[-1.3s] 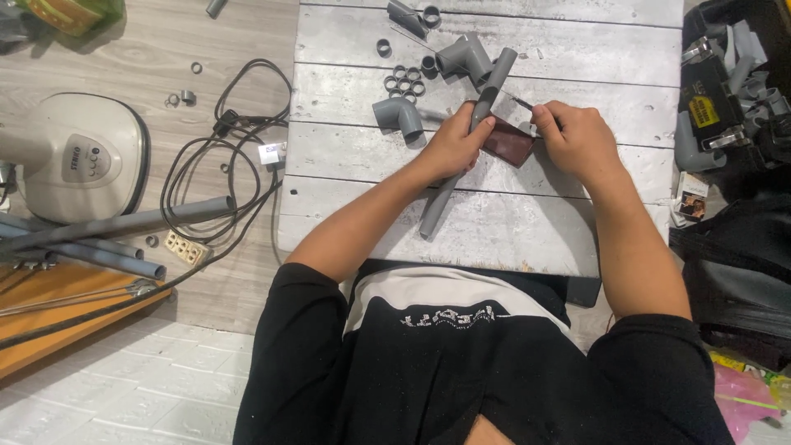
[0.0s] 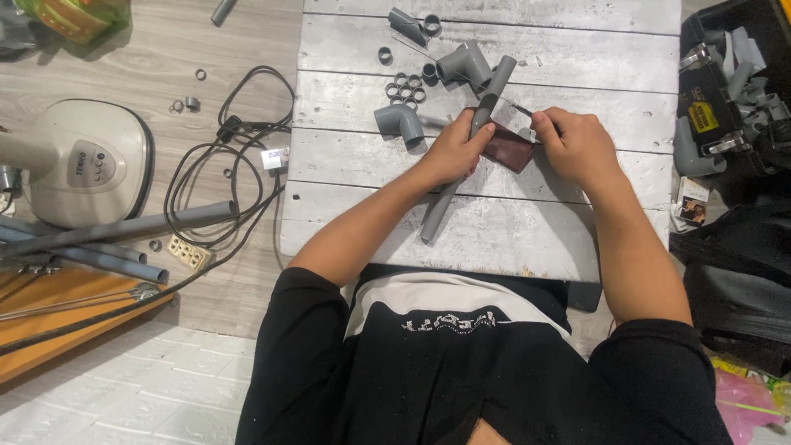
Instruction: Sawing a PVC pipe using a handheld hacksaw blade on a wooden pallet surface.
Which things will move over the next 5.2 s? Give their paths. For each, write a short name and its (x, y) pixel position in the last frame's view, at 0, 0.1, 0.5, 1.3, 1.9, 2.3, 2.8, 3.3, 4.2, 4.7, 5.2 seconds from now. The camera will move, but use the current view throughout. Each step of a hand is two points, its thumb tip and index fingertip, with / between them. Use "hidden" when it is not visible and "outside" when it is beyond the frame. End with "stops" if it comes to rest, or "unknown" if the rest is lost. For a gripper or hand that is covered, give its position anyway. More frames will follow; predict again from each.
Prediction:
left hand: (487, 126)/(483, 133) (487, 125)/(484, 133) (486, 124)/(484, 133) (486, 123)/(483, 133) (486, 120)/(486, 125) (483, 113)/(484, 120) (486, 122)/(485, 118) (486, 125)/(483, 119) (476, 115)/(477, 113) stops
right hand: (535, 111)/(540, 131) (535, 110)/(539, 132) (540, 110)/(542, 126) (539, 110)/(542, 126) (556, 107)/(554, 127) (554, 108)/(565, 130) (545, 109)/(551, 135) (531, 117)/(541, 142) (540, 111)/(549, 139) (539, 109)/(547, 140) (529, 114)/(538, 142)

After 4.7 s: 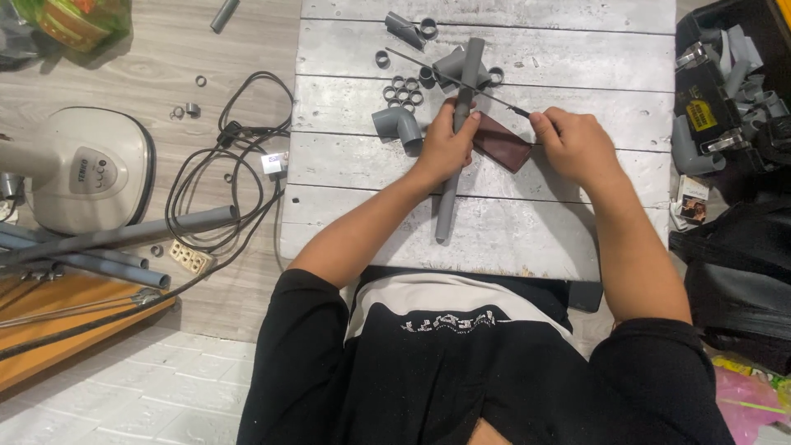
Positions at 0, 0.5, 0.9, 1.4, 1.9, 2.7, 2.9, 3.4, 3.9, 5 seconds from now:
saw blade with black handle: (489, 96) (485, 99) (488, 98) (485, 101) (489, 103) (488, 100) (487, 99) (484, 99) (487, 101) (544, 76)
left hand: (474, 114)/(475, 110) (485, 124)/(478, 110) (475, 114)/(476, 110) (475, 116)/(478, 109) (474, 115)/(476, 107) (480, 100)/(476, 112) (476, 99)/(474, 114) (470, 98)/(476, 114) (486, 119)/(479, 111) (491, 121)/(488, 101)
right hand: (535, 108)/(545, 139) (526, 114)/(536, 141) (531, 113)/(541, 140) (525, 117)/(535, 143) (528, 115)/(537, 140) (528, 114)/(538, 139) (527, 114)/(537, 137) (526, 114)/(536, 137) (528, 114)/(539, 134) (738, 204)/(752, 197)

